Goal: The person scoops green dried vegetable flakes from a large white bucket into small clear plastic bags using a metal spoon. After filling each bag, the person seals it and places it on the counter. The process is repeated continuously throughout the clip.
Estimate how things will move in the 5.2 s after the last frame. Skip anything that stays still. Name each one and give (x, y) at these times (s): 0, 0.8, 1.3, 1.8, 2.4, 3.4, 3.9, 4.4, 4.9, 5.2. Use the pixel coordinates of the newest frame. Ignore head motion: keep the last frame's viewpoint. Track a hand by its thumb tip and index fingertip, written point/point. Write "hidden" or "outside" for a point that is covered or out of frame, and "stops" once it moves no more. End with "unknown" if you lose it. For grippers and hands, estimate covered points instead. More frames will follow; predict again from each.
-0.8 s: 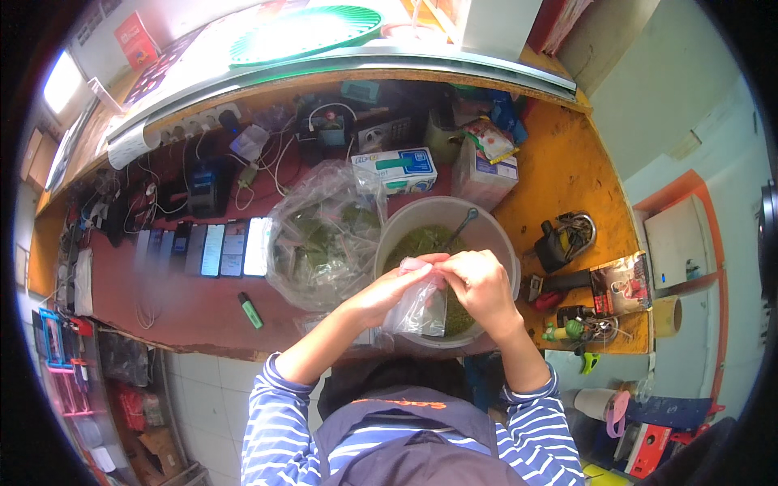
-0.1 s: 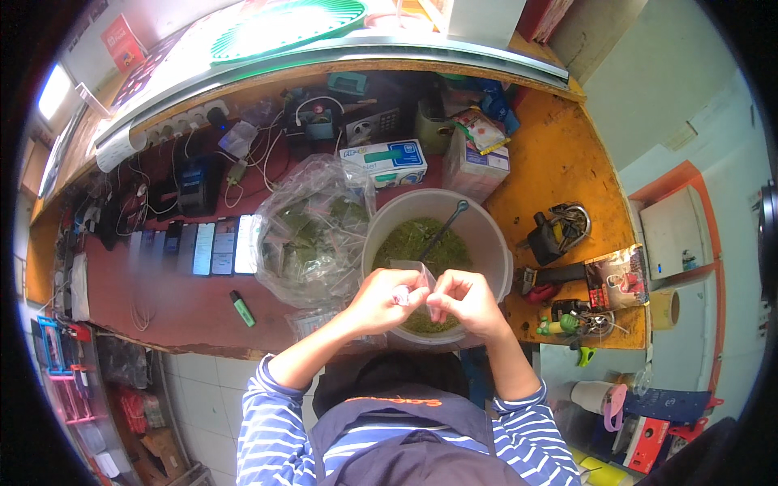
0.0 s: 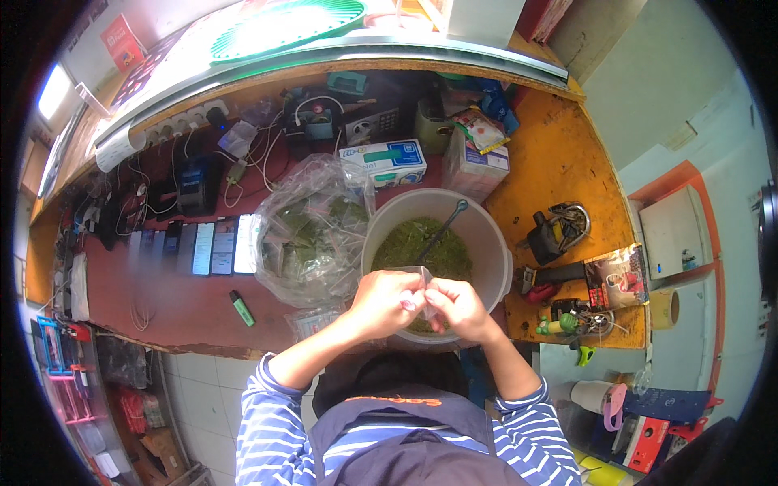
metal spoon: (444, 230) (444, 230) (427, 277) (446, 294) (466, 275) (456, 279) (462, 280) (469, 247) stops
small clear zip bag: (416, 281) (416, 278) (362, 256) (368, 257) (392, 262) (390, 254) (406, 261) (418, 285) (405, 296) (302, 262)
bunch of empty clear zip bags: (407, 300) (394, 292) (327, 269) (337, 270) (365, 272) (362, 266) (387, 274) (377, 270) (357, 292) (316, 231)
left hand: (424, 293)/(415, 298) (422, 294)/(419, 256) (382, 288)/(355, 228) (386, 289)/(362, 225) (395, 284)/(384, 239) (396, 271)/(385, 233) (412, 278)/(400, 238) (409, 276)/(408, 271) (389, 281)/(388, 275) (348, 231)/(333, 202)
right hand: (424, 296)/(433, 304) (436, 272)/(431, 257) (446, 282)/(436, 276) (460, 304)/(458, 302) (486, 286)/(487, 276) (473, 291)/(475, 284) (468, 288)/(474, 276) (440, 278)/(441, 275) (426, 295)/(428, 290) (428, 259)/(433, 253)

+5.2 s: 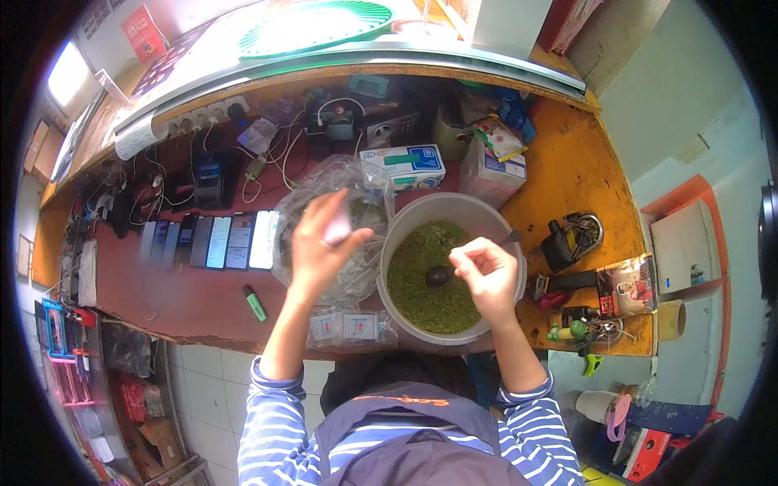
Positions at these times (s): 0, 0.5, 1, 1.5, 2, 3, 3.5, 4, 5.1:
metal spoon: (457, 266) (457, 266) (457, 266) (457, 266) (457, 266) (455, 282) (472, 294) (474, 284) (497, 263)
small clear zip bag: hidden hidden (417, 308) (444, 254) (434, 282) (420, 262) (409, 255) (411, 258) (440, 287)
bunch of empty clear zip bags: (337, 230) (408, 292) (403, 303) (411, 292) (424, 301) (388, 273) (379, 268) (384, 269) (397, 273)
left hand: (368, 231)/(355, 202) (437, 272)/(449, 271) (438, 272)/(451, 265) (440, 293)/(429, 287) (440, 294)/(431, 296) (419, 279)/(412, 243) (417, 275)/(399, 226) (414, 281)/(401, 241) (427, 282)/(430, 278)
right hand: (446, 262)/(451, 255) (434, 279)/(439, 275) (431, 286)/(436, 275) (445, 287)/(461, 293) (443, 291)/(446, 302) (464, 286)/(455, 279) (440, 298)/(439, 295) (481, 288)/(482, 282) (455, 286)/(456, 281)

